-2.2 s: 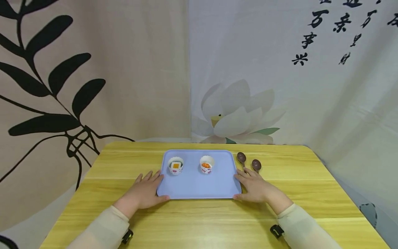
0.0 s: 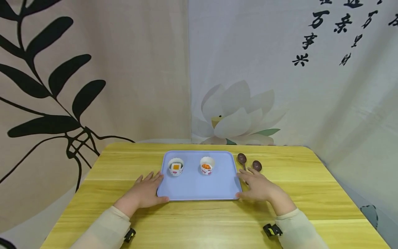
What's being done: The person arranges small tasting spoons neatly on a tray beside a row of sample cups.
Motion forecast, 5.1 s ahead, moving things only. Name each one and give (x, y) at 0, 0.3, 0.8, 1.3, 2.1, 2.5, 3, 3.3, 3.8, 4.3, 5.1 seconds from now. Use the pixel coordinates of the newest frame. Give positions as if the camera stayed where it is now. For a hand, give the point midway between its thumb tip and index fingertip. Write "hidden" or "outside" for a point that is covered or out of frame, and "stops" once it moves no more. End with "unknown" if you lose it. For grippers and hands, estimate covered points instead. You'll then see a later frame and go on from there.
right hand: (232, 184) (239, 178) (245, 174) (251, 170) (256, 174) (255, 176) (254, 177) (253, 177) (253, 177) (254, 178) (256, 173)

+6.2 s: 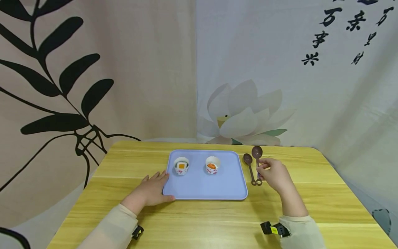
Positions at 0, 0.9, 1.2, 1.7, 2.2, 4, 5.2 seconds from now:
brown tasting spoon: (257, 163) (242, 158) (236, 157) (227, 158) (221, 159) (199, 171) (198, 176)
right hand: (254, 165) (237, 159) (232, 158) (223, 160) (216, 160) (195, 172) (194, 177)

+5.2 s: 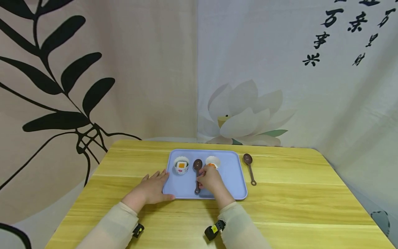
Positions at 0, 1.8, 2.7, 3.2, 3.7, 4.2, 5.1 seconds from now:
right hand: (194, 177) (194, 177) (197, 174) (202, 173) (209, 169) (220, 164) (239, 160)

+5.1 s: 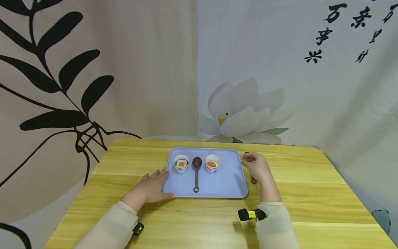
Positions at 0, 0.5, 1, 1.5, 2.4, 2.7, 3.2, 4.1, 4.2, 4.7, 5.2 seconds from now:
brown tasting spoon: (250, 167) (250, 167) (250, 167) (250, 167) (251, 167) (250, 167) (250, 169) (249, 168) (248, 168) (241, 169) (237, 171)
right hand: (239, 159) (245, 159) (247, 162) (247, 165) (247, 168) (246, 169) (246, 170) (245, 169) (245, 169) (238, 171) (233, 172)

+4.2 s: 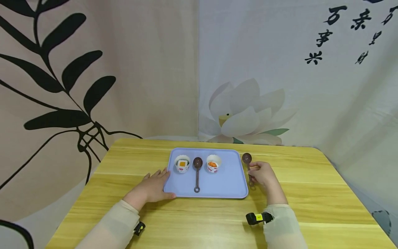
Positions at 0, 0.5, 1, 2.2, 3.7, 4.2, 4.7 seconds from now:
brown tasting spoon: (249, 168) (242, 170) (237, 171) (229, 173) stops
right hand: (245, 170) (239, 171) (234, 172) (226, 174) stops

